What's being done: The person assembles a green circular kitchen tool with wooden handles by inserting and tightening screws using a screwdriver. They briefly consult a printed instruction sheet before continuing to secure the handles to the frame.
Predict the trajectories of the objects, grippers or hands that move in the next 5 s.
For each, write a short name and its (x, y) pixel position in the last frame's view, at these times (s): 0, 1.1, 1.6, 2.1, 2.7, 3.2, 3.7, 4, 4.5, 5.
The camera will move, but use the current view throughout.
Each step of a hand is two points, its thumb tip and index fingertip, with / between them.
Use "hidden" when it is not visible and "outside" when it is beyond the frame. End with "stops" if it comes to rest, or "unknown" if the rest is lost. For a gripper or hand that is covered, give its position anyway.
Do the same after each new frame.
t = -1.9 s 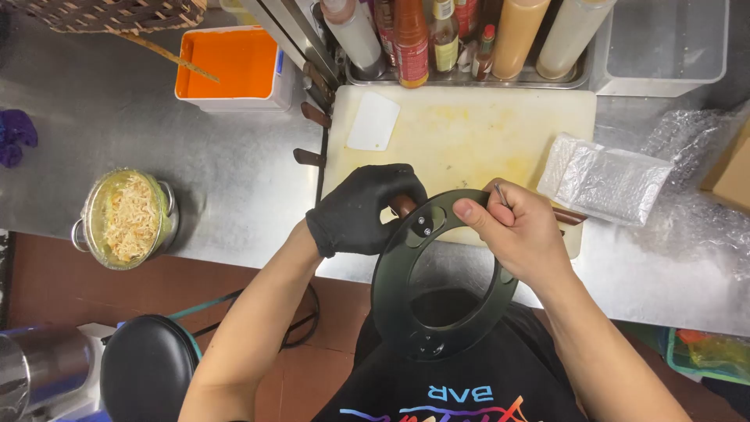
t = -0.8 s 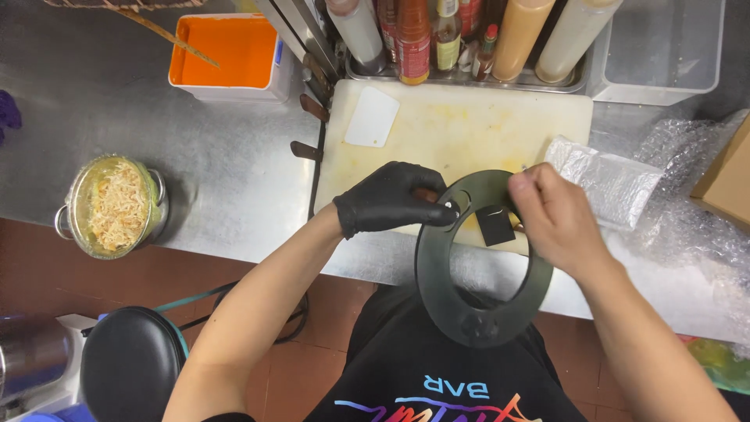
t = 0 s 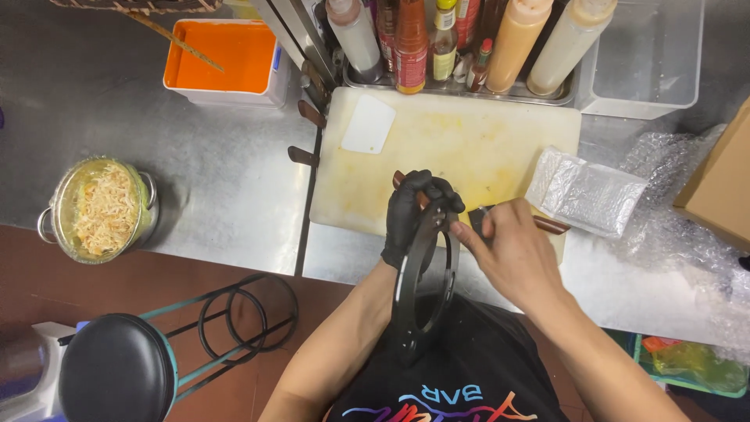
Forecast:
dark green ring frame: (424, 281) (440, 292) (400, 288) (384, 294) (396, 296) (408, 298) (407, 295) (399, 289) (397, 289) (393, 285)
brown wooden handle: (408, 188) (431, 210) (385, 207) (366, 212) (384, 211) (394, 212) (398, 208) (383, 204) stops
small black screwdriver: hidden (510, 226) (488, 228) (425, 238) (416, 239) (421, 238) (434, 234) (424, 233) (413, 239) (438, 239)
left hand: (434, 179)/(431, 197) (412, 183)/(427, 181) (419, 179)/(454, 185) (441, 192)/(469, 201) (387, 191)/(407, 195) (385, 185)/(405, 191) (400, 186)/(420, 193) (387, 192)/(406, 199) (375, 201)/(394, 208) (385, 190)/(412, 202)
right hand: (457, 225)/(489, 237) (488, 227)/(491, 232) (470, 230)/(469, 225) (421, 237)/(434, 236) (418, 236)/(452, 255) (425, 242)/(431, 250) (446, 237)/(460, 243) (424, 234)/(441, 233) (416, 235)/(443, 245) (418, 233)/(420, 247)

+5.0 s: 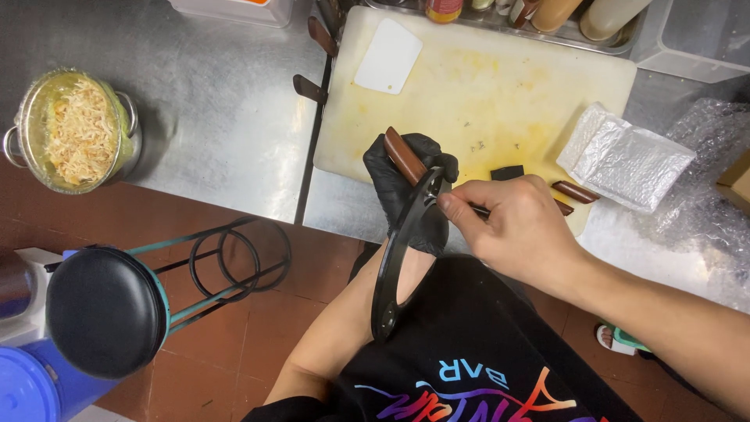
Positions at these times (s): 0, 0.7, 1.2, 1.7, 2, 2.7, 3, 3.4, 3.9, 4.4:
dark green ring frame: (408, 252) (456, 237) (529, 221) (536, 228) (516, 226) (433, 176) (435, 154) (430, 150) (446, 123) (448, 120)
brown wooden handle: (405, 156) (429, 140) (493, 125) (491, 135) (467, 134) (421, 107) (410, 100) (409, 94) (408, 88) (407, 81)
small black screwdriver: (471, 207) hidden hidden hidden hidden (519, 161) (540, 172) (554, 196) (570, 200) (564, 203)
left hand: (409, 144)/(440, 161) (438, 114)/(465, 145) (504, 110)/(491, 104) (503, 124)/(487, 117) (449, 118)/(436, 93) (381, 146)/(390, 150) (388, 138)/(398, 140) (385, 131)/(394, 135) (403, 113)/(409, 112) (403, 118)/(419, 123)
right hand: (448, 199)/(447, 215) (458, 202)/(457, 202) (505, 152)/(469, 190) (505, 160)/(477, 195) (499, 156)/(485, 185) (486, 167)/(505, 174) (505, 177)/(524, 183) (526, 199)/(539, 207) (553, 197)/(558, 201) (549, 204)/(556, 202)

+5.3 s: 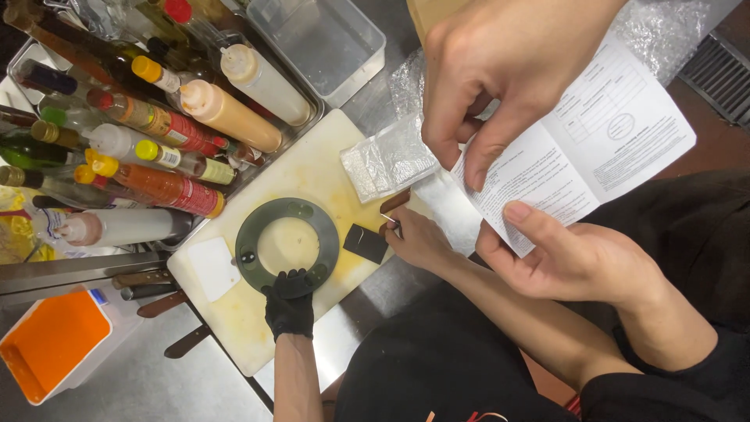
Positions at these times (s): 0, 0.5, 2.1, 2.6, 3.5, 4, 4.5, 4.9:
dark green ring frame: (287, 246) (287, 247) (294, 273) (274, 272) (231, 269) (253, 265) (234, 261) (237, 263)
brown wooden handle: (236, 261) (235, 261) (240, 284) (226, 295) (195, 319) (215, 305) (203, 308) (205, 308)
brown wooden handle: (378, 238) (378, 238) (378, 238) (378, 238) (378, 238) (362, 231) (367, 230) (370, 233)
small black screwdriver: (393, 224) (391, 226) hidden hidden (366, 245) (387, 227) (391, 222) (395, 228)
left hand: (263, 291)/(281, 271) (264, 290)/(282, 272) (253, 253)/(268, 239) unknown
right hand: (389, 231)/(393, 229) (387, 233)/(393, 230) (380, 216)/(403, 230) unknown

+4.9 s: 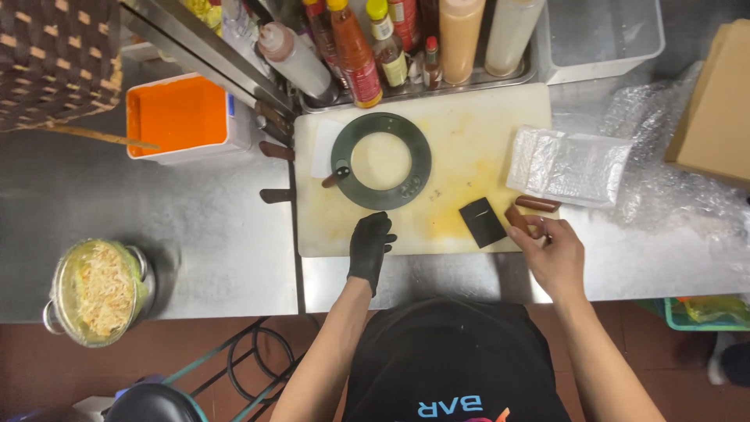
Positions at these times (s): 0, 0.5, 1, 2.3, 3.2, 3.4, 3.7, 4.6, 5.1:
dark green ring frame: (381, 161) (381, 161) (381, 161) (392, 171) (433, 170) (432, 162) (426, 163) (376, 184) (368, 201)
brown wooden handle: (332, 181) (332, 181) (332, 181) hidden hidden (413, 195) (390, 209) (327, 246) (325, 253)
brown wooden handle: (518, 220) (427, 207) (458, 200) (446, 222) (461, 219) (457, 220) (445, 221) (451, 227) (423, 221)
small black screwdriver: (533, 231) (491, 226) (481, 225) hidden (484, 208) (482, 207) (478, 214) (485, 217) (456, 213)
left hand: (390, 219)/(385, 211) (445, 210)/(434, 198) (478, 204)/(456, 186) (425, 224)/(408, 201) (459, 236)/(434, 203) (439, 234)/(418, 207) (411, 223)/(408, 201) (437, 218)/(417, 205) (415, 216)/(406, 211)
right hand: (508, 232)/(526, 222) (459, 230)/(466, 218) (454, 226)/(462, 209) (473, 197)/(454, 199) (472, 204)/(452, 210) (463, 208)/(441, 210) (437, 215)/(433, 206) (447, 223)/(457, 203) (416, 229)/(427, 209)

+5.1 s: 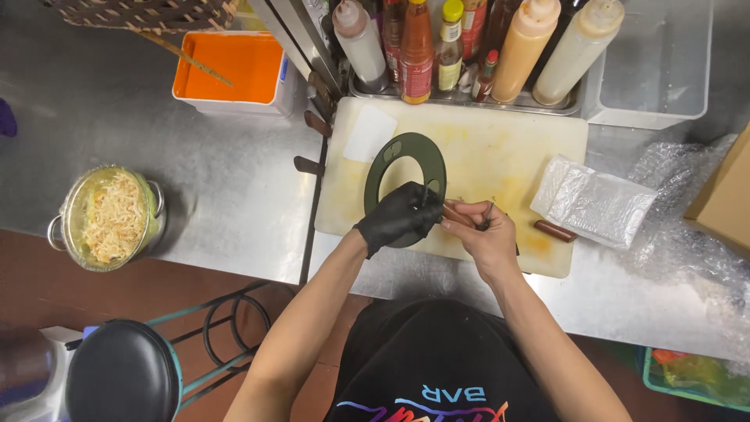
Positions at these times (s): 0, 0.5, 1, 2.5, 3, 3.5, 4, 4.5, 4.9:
dark green ring frame: (405, 189) (383, 197) (383, 190) (407, 180) (411, 179) (465, 155) (517, 127) (503, 139) (491, 143)
brown wooden handle: (356, 227) (346, 235) (345, 233) (339, 171) (339, 166) (377, 125) (421, 84) (412, 88) (394, 110)
brown wooden handle: (459, 217) (466, 221) (462, 224) (376, 240) (375, 236) (404, 201) (434, 216) (448, 223) (473, 210)
small black screwdriver: (486, 219) (498, 230) (487, 232) hidden (457, 239) (561, 176) (629, 164) (612, 181) (588, 170)
small silver screw: hidden hidden hidden hidden hidden (475, 203) (511, 187) (499, 199) hidden
left hand: (446, 214)/(437, 208) (433, 220)/(414, 203) (403, 219)/(400, 213) (370, 199)/(376, 205) (367, 190)/(371, 198) (406, 185)/(413, 167) (445, 220)/(438, 181) (439, 205)/(459, 201) (466, 197)/(485, 184)
right hand: (444, 226)/(459, 210) (457, 233)/(473, 220) (453, 229)/(466, 217) (435, 215)/(433, 213) (438, 227)/(427, 222) (520, 169)/(501, 177) (574, 149)/(555, 156) (561, 164)/(540, 171) (546, 161)/(528, 169)

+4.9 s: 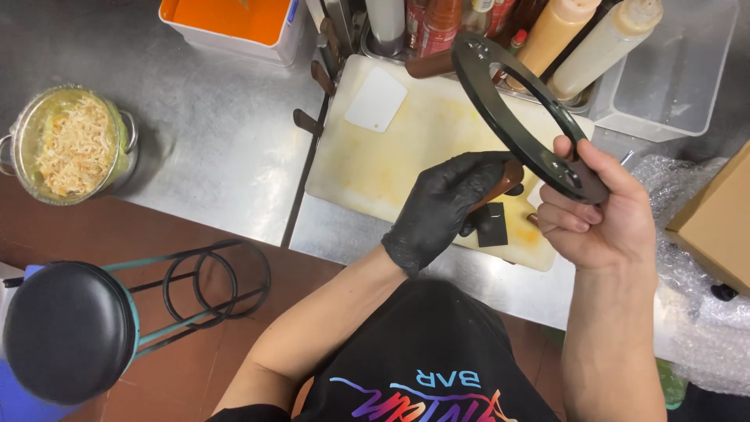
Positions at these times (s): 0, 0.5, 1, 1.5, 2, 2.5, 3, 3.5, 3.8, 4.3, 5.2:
dark green ring frame: (527, 117) (548, 89) (541, 92) (529, 94) (534, 98) (511, 112) (524, 134) (538, 169) (542, 181) (540, 187) (562, 168)
brown wooden handle: (430, 64) (435, 46) (430, 51) (421, 45) hidden hidden hidden hidden (505, 91) (514, 96) hidden
brown wooden handle: (498, 185) (546, 169) (533, 172) (489, 184) hidden hidden hidden hidden hidden hidden hidden
small black screwdriver: (625, 159) (635, 154) (647, 147) (659, 140) (650, 178) (638, 192) (540, 240) (542, 240) (549, 237) (544, 250) (569, 278)
small silver screw: hidden hidden hidden (539, 143) (492, 177) (488, 181) hidden hidden hidden (508, 222) (502, 215)
left hand: (495, 170)/(514, 160) (541, 147)/(564, 142) (527, 148)/(552, 146) (481, 158)/(517, 166) (471, 161)/(480, 181) (466, 172)/(477, 181) (477, 181)/(488, 196) (487, 190)/(489, 215) (495, 197)/(497, 221) (496, 204)/(490, 224) (480, 191)/(463, 223)
right hand: (581, 145)/(562, 150) (608, 117)/(583, 113) (600, 117)/(584, 119) (593, 119)/(583, 122) (590, 140)/(576, 137) (601, 149)/(664, 137) (517, 185)/(523, 193) (526, 211)/(515, 204) (532, 224)/(527, 218) (544, 228)/(521, 218) (520, 270)/(526, 201)

